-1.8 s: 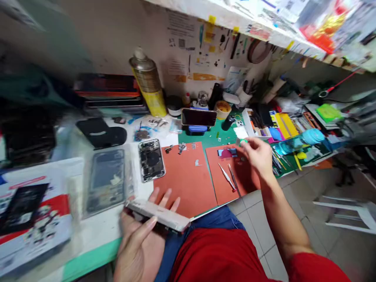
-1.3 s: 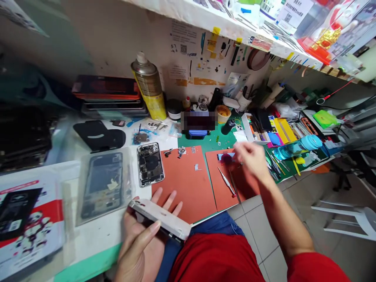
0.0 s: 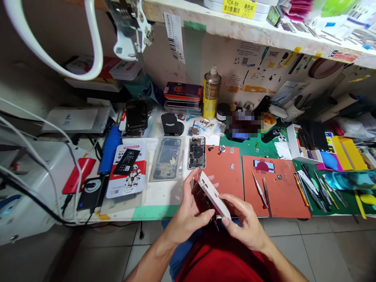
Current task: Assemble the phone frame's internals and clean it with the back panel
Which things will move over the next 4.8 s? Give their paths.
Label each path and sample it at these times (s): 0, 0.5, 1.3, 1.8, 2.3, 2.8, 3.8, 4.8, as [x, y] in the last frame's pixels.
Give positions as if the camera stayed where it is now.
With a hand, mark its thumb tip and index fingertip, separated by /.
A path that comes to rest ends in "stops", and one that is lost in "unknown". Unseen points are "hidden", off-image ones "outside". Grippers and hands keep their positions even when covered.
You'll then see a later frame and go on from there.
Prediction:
white phone back housing: [214, 196] [217, 194] [223, 193] [215, 195] [206, 198] [192, 192] [190, 187] [197, 190]
black phone screen assembly: [206, 201] [211, 199] [216, 194] [223, 203] [211, 197] [221, 195] [221, 204] [216, 206]
left hand: [213, 208]/[198, 171] [218, 211]/[201, 172] [225, 201]/[205, 172] [204, 196]/[205, 164] [212, 193]/[205, 165] [191, 177]/[182, 158] [201, 181]/[206, 175] [209, 189]/[216, 193]
right hand: [222, 219]/[217, 199] [229, 218]/[222, 196] [231, 212]/[221, 193] [239, 200]/[212, 212] [214, 227]/[219, 192] [233, 212]/[218, 197] [238, 211]/[214, 210] [232, 212]/[212, 205]

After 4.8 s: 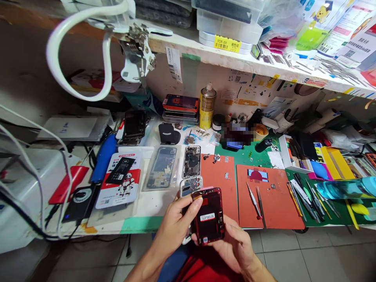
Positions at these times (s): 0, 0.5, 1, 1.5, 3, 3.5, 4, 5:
white phone back housing: [190, 200] [192, 201] [194, 201] [194, 200] [166, 206] [151, 215] [147, 199] [161, 166]
black phone screen assembly: [209, 216] [211, 220] [213, 223] [213, 222] [173, 143] [174, 120] [174, 103] [181, 102]
left hand: [202, 198]/[209, 202] [207, 208]/[211, 206] [209, 209]/[214, 213] [208, 208]/[207, 223] [139, 192]/[150, 178] [132, 197]/[136, 187] [140, 182]/[143, 174] [201, 173]/[188, 172]
right hand: [225, 222]/[205, 216] [231, 203]/[222, 195] [232, 203]/[224, 197] [232, 202]/[224, 198] [180, 160]/[180, 143] unknown

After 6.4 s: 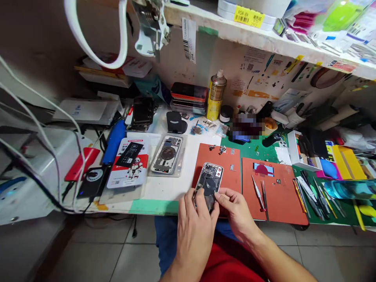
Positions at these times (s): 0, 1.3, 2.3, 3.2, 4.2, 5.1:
small silver metal bracket: [231, 167] [231, 167] [232, 168] [213, 180] [210, 175] hidden
left hand: [213, 203]/[202, 192] [207, 187]/[203, 187] [206, 191]/[202, 189] [200, 191]/[207, 184] [204, 191]/[211, 182] [204, 191]/[212, 178]
right hand: [215, 192]/[209, 192] [217, 193]/[214, 188] [237, 171]/[232, 173] [217, 182]/[213, 184] [216, 177]/[210, 176] [222, 184]/[218, 185]

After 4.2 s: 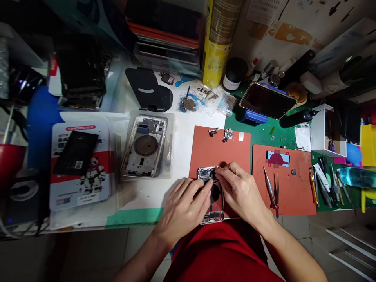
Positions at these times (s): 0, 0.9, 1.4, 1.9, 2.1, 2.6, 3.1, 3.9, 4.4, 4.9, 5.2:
left hand: [205, 192]/[214, 182] [205, 190]/[215, 175] [206, 191]/[214, 176] [201, 194]/[212, 184] [204, 193]/[213, 180] [209, 195]/[215, 179] [201, 189]/[210, 180] [208, 191]/[214, 178] [206, 190]/[214, 178] [196, 197]/[204, 193] [194, 201]/[202, 193]
right hand: [221, 175]/[213, 172] [228, 184]/[224, 184] [225, 182]/[222, 186] [224, 180]/[222, 183] [225, 180]/[222, 183] [225, 180]/[221, 182] [226, 196]/[222, 195] [225, 182]/[222, 183] [228, 190]/[223, 190] [209, 237]/[217, 218] [211, 225]/[217, 215]

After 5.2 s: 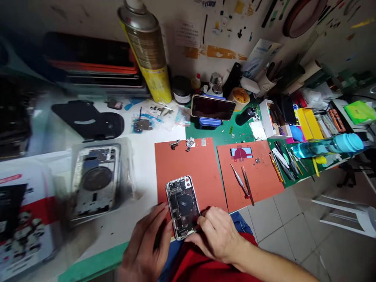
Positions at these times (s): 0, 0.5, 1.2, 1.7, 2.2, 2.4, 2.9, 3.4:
phone frame with exposed internals: [183, 207] [183, 207] [191, 191] stops
left hand: [167, 221]/[171, 210] [164, 220]/[166, 233] [164, 221]/[164, 236] [173, 220]/[176, 223] [179, 219]/[180, 222] [178, 218]/[179, 220] [178, 219]/[180, 224] [177, 218]/[179, 224]
right hand: [188, 239]/[196, 226] [173, 227]/[189, 218] [191, 222]/[196, 223] [209, 213]/[204, 213] [209, 204]/[205, 201] [208, 206]/[203, 202] [207, 209]/[201, 207] [206, 210]/[200, 207]

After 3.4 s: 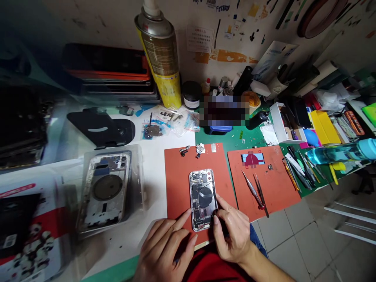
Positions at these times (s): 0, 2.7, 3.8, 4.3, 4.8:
small black phone component: [270, 167] [272, 165] [198, 216] stops
right hand: [219, 221]/[213, 218] [272, 167]/[269, 165] [206, 211]/[199, 218] [204, 211]/[194, 215] [203, 212]/[194, 216]

